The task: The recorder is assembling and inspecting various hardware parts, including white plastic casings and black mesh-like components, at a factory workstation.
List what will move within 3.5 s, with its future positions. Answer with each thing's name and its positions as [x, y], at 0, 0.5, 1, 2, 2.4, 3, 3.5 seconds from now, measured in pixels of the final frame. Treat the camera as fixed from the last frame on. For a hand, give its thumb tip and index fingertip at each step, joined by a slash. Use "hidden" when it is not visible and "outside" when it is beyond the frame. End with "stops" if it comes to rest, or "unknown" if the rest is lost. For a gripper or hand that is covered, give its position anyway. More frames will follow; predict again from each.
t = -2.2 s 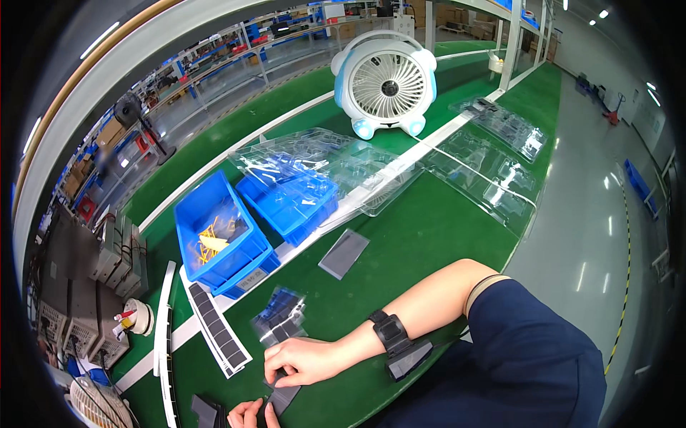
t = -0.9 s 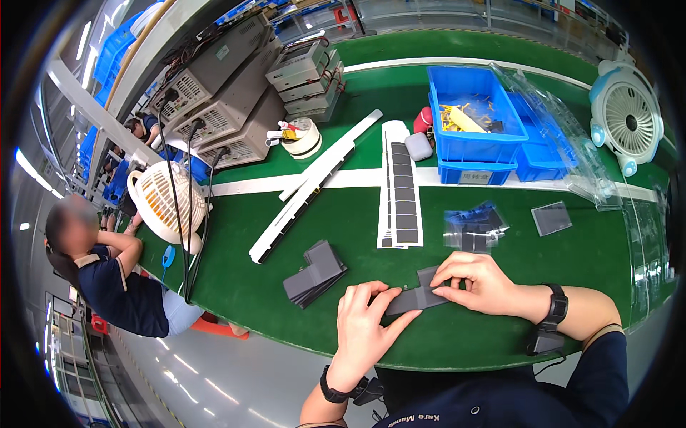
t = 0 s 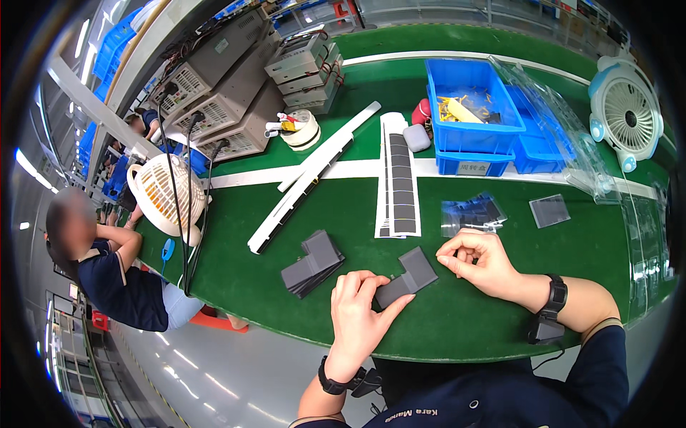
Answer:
black L-shaped plastic panel: [408, 279] [409, 278] [409, 279] [313, 256] stops
left hand: [406, 298]/[385, 284] [405, 298]/[385, 285] [405, 299]/[384, 285] [306, 268]/[291, 255] [323, 269]/[303, 258] [289, 251]/[280, 241] [298, 245]/[291, 241]
right hand: [443, 260]/[440, 259] [442, 263]/[439, 261] [442, 265]/[439, 263] [443, 261]/[441, 258] [448, 251]/[448, 249] [445, 294]/[436, 265] [399, 311]/[391, 295]

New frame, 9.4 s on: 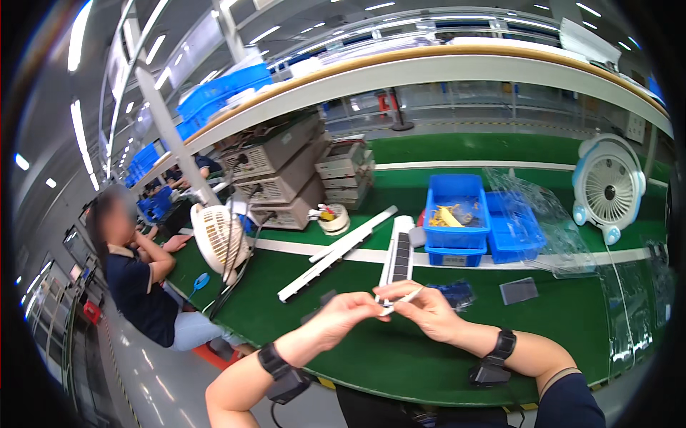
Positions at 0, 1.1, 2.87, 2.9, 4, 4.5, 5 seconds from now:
stack of black L-shaped panels: [323, 303] [323, 303] [323, 303] [323, 303] [323, 303] [323, 303] [333, 317]
white utility knife: [401, 301] [431, 307] [427, 319] [426, 318] [417, 323] stops
left hand: [377, 308]/[379, 311] [219, 270]/[215, 255] [227, 282]/[221, 259] [227, 283]/[221, 259] [272, 292]/[246, 276] [267, 291]/[246, 273] [328, 332]/[309, 284]
right hand: [396, 305]/[384, 296] [423, 309]/[425, 325] [418, 322]/[418, 336] [418, 321]/[418, 336] [408, 325]/[410, 338] [402, 320]/[404, 334] [403, 322]/[406, 336]

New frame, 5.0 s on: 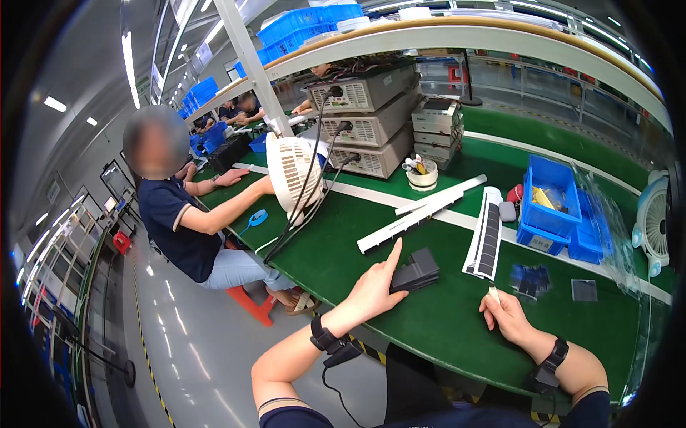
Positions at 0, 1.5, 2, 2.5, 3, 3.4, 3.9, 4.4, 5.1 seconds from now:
black L-shaped plastic panel: [416, 267] [441, 312] [441, 310] [445, 304] stops
stack of black L-shaped panels: [418, 279] [446, 318] [445, 314] [451, 307] stops
white utility knife: [494, 296] [487, 317] [476, 316] [488, 312] [516, 313] [505, 310] [515, 301] [536, 311] [534, 306]
left hand: [405, 294]/[398, 239] [412, 291]/[421, 236] [428, 310]/[407, 275] [404, 292]/[388, 263] [390, 300]/[388, 271] [394, 298]/[389, 275] [397, 294]/[392, 271] [413, 303]/[412, 279] [414, 301]/[408, 284]
right hand: [487, 296]/[483, 312] [466, 328]/[475, 332] [449, 333]/[458, 327] [467, 326]/[471, 325] [515, 316]/[519, 311] [512, 311]/[517, 311] [515, 305]/[523, 307] [523, 317]/[535, 320] [522, 317]/[535, 313]

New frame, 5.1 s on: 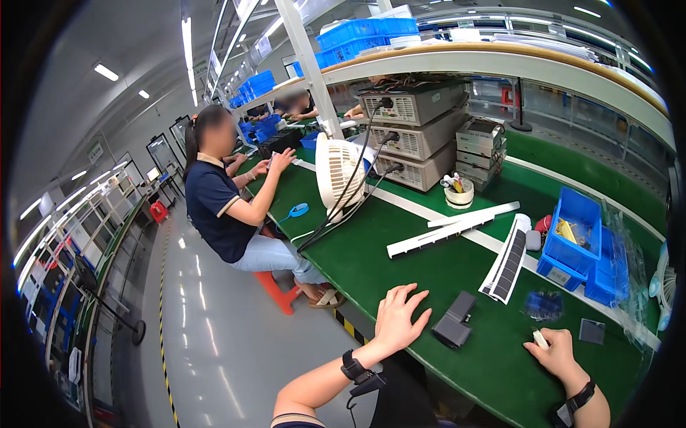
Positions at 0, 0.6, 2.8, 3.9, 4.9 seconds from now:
white utility knife: [540, 339] [541, 342] [539, 342] [541, 338] [538, 313]
clear sheet of small black pads: hidden hidden [276, 152] [274, 174] [490, 332]
right hand: [527, 347]/[540, 346] [527, 349]/[541, 348] [526, 349]/[539, 349] [528, 346]/[540, 345] [514, 318]/[508, 315]

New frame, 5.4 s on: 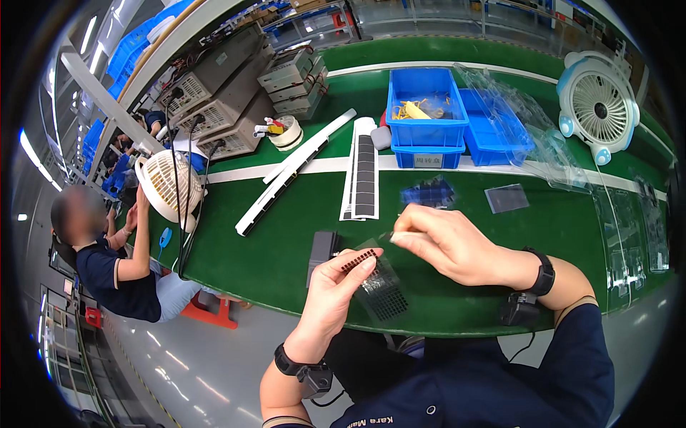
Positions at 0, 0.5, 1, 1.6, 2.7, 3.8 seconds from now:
white utility knife: [394, 236] [384, 259] [387, 260] [386, 263] [388, 264] [404, 221]
clear sheet of small black pads: [376, 285] [372, 298] [372, 296] [371, 297] [372, 298] [394, 245]
left hand: [373, 264]/[378, 252] [376, 277]/[382, 264] [375, 277]/[381, 263] [375, 280]/[382, 267] [375, 280]/[381, 268] [345, 239]/[328, 202]
right hand: [402, 237]/[403, 232] [395, 260]/[392, 253] [393, 266]/[397, 255] [392, 267]/[396, 258] [390, 269]/[394, 259] [400, 222]/[400, 224]

